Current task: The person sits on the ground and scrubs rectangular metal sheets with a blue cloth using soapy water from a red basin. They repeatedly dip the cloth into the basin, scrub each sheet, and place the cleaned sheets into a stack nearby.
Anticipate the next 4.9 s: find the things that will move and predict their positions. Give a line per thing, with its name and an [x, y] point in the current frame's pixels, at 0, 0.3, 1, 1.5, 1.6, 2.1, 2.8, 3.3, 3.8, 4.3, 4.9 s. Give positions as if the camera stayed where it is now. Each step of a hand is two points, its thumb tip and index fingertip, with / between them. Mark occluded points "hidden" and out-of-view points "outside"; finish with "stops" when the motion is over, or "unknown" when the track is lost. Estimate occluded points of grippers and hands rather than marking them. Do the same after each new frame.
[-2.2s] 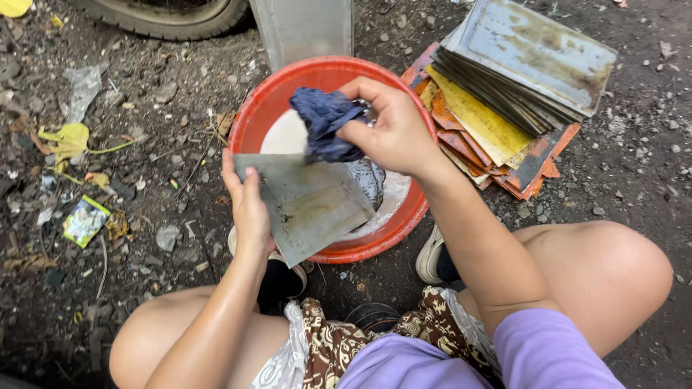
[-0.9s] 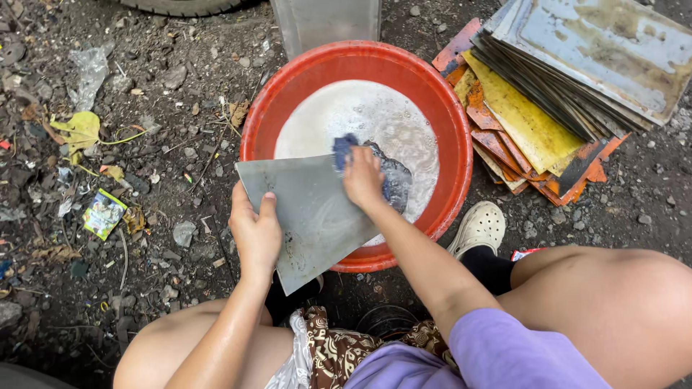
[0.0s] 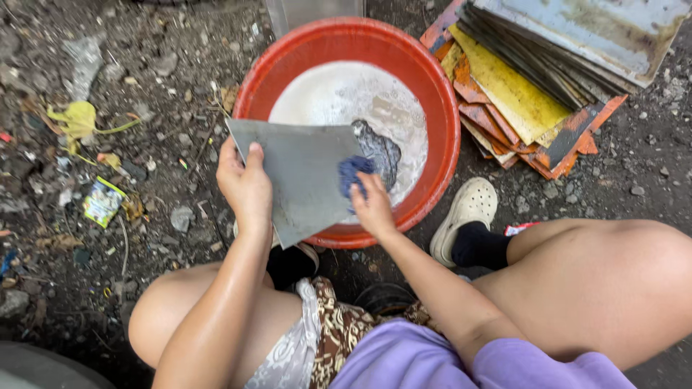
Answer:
blue cloth: [355, 176] [330, 172] [355, 152] [263, 119] [307, 113] [392, 100] [399, 121] [291, 120] [286, 106] [305, 68] [357, 119]
gray metal sheet: [296, 176] [294, 169] [293, 174] [287, 169] [285, 169] [285, 162] [296, 148] [311, 140] [310, 140] [297, 153] [299, 157]
left hand: [257, 144]/[251, 127] [256, 141]/[248, 122] [248, 153]/[235, 132] [240, 148]/[225, 129] [236, 150]/[217, 132] [233, 141]/[222, 121] [258, 120]/[254, 98] [265, 108]/[272, 87] [258, 113]/[268, 94] [267, 119]/[267, 91] [254, 160]/[252, 136]
right hand: [354, 182]/[359, 170] [332, 184]/[335, 171] [359, 155]/[360, 151] [268, 128]/[272, 115] [300, 118]/[301, 107] [391, 104]/[385, 90] [396, 122]/[396, 105] [281, 146]/[281, 102] [280, 147]/[268, 103] [303, 44]/[303, 29] [359, 106]/[365, 97]

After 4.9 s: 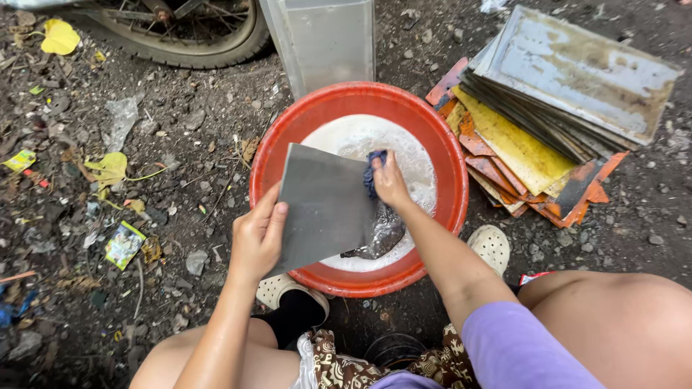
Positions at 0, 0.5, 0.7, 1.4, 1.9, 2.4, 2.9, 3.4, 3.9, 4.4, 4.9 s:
blue cloth: [374, 172] [404, 136] [409, 102] [316, 155] [322, 147] [354, 170] [348, 173] [380, 151] [378, 128] [364, 171] [323, 171]
gray metal sheet: [322, 206] [317, 206] [344, 203] [360, 207] [357, 218] [345, 217] [350, 217] [347, 220] [344, 219] [336, 211] [335, 216]
left hand: [281, 208]/[280, 187] [256, 228]/[249, 209] [274, 243]/[269, 233] [335, 171]/[334, 156] [340, 179]/[330, 159] [325, 180]/[324, 164] [319, 181]/[314, 168] [312, 217]/[312, 192] [322, 209]/[324, 171] [318, 208]/[311, 149] [303, 210]/[295, 157]
right hand: [377, 161]/[382, 153] [400, 115]/[404, 116] [400, 84]/[418, 80] [324, 169]/[308, 139] [323, 147]/[319, 117] [364, 165]/[340, 150] [358, 165]/[347, 157] [370, 150]/[365, 134] [373, 111]/[389, 86] [362, 176]/[377, 162] [330, 183]/[335, 154]

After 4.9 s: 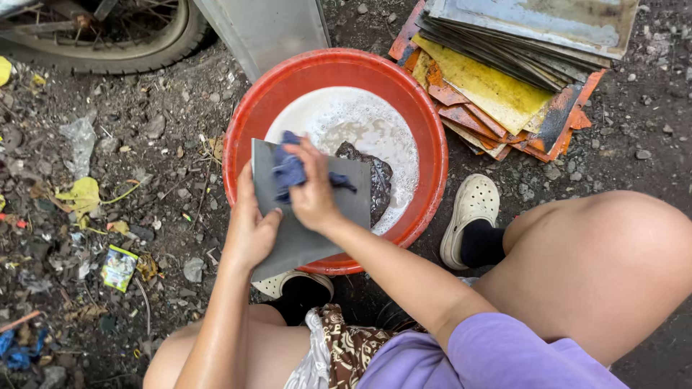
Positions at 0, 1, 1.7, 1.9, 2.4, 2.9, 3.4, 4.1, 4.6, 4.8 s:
blue cloth: [291, 166] [356, 175] [290, 172] [354, 174] [332, 181] [266, 163] [283, 162] [314, 181] [304, 194] [285, 151]
gray metal sheet: [309, 211] [303, 221] [318, 220] [316, 222] [305, 215] [311, 224] [316, 230] [318, 234] [313, 225] [315, 219]
left hand: [276, 211]/[256, 158] [268, 218]/[235, 187] [286, 225]/[250, 170] [285, 231]/[258, 174] [280, 222]/[247, 174] [282, 226]/[245, 178] [290, 228]/[254, 181] [294, 226]/[262, 173] stops
right hand: [300, 177]/[299, 147] [361, 195]/[357, 167] [301, 189]/[293, 158] [356, 186]/[352, 150] [336, 187]/[330, 170] [275, 177]/[265, 159] [292, 168]/[297, 155] [310, 175]/[313, 165] [299, 188]/[300, 175] [286, 166]/[287, 153]

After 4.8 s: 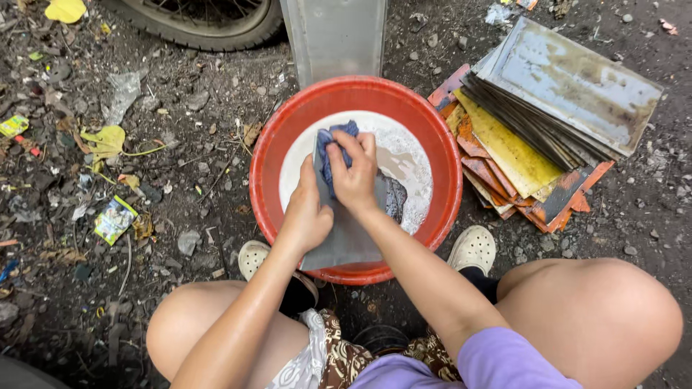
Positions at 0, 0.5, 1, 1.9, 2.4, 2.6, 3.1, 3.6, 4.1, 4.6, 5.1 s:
blue cloth: [335, 149] [324, 151] [346, 157] [355, 151] [331, 162] [370, 190] [372, 189] [334, 209] [402, 172] [401, 203] [317, 174]
gray metal sheet: [342, 216] [343, 214] [348, 224] [355, 225] [338, 223] [331, 210] [326, 212] [323, 210] [323, 194] [321, 190] [318, 200]
left hand: [322, 213]/[306, 160] [319, 212]/[305, 159] [328, 205]/[319, 149] [334, 206]/[336, 150] [315, 211]/[309, 159] [305, 209]/[294, 158] [299, 207]/[279, 163] [292, 207]/[275, 166] [292, 186]/[274, 159] [292, 177]/[279, 155] [290, 165]/[290, 151]
right hand: [332, 163]/[336, 152] [330, 153]/[334, 146] [347, 148]/[352, 141] [357, 155]/[363, 145] [332, 169]/[337, 158] [370, 179]/[374, 173] [368, 189]/[369, 181] [333, 219]/[331, 204] [403, 180]/[398, 168] [409, 214]/[405, 203] [332, 181]/[331, 156]

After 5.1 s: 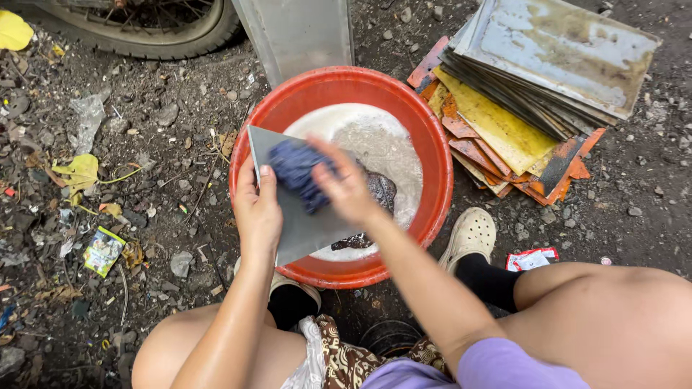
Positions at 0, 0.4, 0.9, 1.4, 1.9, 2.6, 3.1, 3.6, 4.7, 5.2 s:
blue cloth: [299, 172] [359, 175] [271, 139] [285, 142] [353, 132] [344, 131] [345, 130] [362, 110] [361, 142] [382, 150]
gray metal sheet: [303, 202] [302, 194] [318, 197] [323, 199] [338, 196] [357, 197] [352, 198] [354, 185] [336, 198] [323, 218]
left hand: [266, 169]/[265, 152] [261, 173]/[248, 149] [282, 193]/[246, 146] [295, 196]/[265, 147] [321, 201]/[308, 143] [337, 212]/[336, 160] [328, 210]/[318, 160] [331, 205]/[319, 153] [308, 223]/[299, 183] [285, 239]/[265, 204]
right hand: [317, 178]/[313, 151] [358, 185]/[364, 174] [279, 161]/[276, 147] [293, 157]/[280, 122] [353, 154]/[356, 131] [362, 117]/[357, 133] [358, 108]/[345, 120] [391, 78]/[367, 77] [367, 140]/[358, 143] [388, 145]/[386, 148]

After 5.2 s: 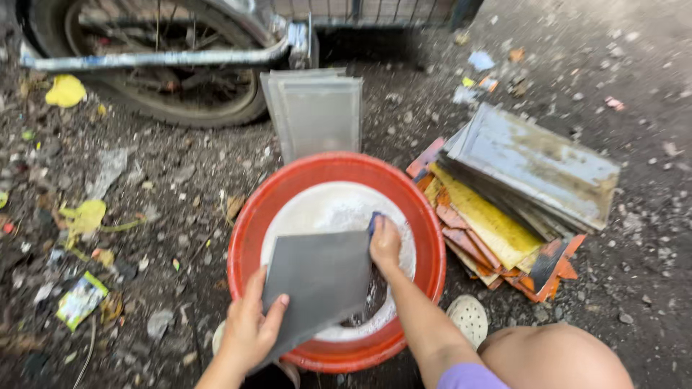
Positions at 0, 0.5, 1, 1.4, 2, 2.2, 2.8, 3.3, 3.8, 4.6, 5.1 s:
blue cloth: [374, 224] [386, 255] [386, 259] [385, 262] [412, 251] [412, 251] [412, 251] [412, 251] [383, 262] [365, 250] [333, 264]
gray metal sheet: [315, 286] [298, 233] [309, 122] [290, 119] [318, 135] stops
brown-stained metal sheet: [541, 166] [541, 166] [541, 166] [541, 166] [568, 151] [565, 151] [551, 140] [444, 138] [293, 251] [328, 275] [318, 273]
left hand: [283, 302]/[267, 267] [277, 208]/[284, 189] [300, 91]/[313, 86] [305, 95]/[312, 74] [459, 160]/[451, 145] [451, 151]/[438, 139] [421, 146]/[408, 143] [341, 142]/[342, 135] [221, 277]/[221, 271] [288, 253]/[281, 242] [270, 264]/[260, 241]
right hand: [380, 220]/[378, 222] [387, 249]/[398, 240] [383, 245]/[381, 241] [379, 228]/[377, 223] [523, 193]/[525, 186] [573, 200]/[586, 194] [579, 177]/[573, 178] [469, 202]/[471, 197] [398, 283]/[377, 259] [377, 252]/[373, 233] [336, 258]/[336, 244]

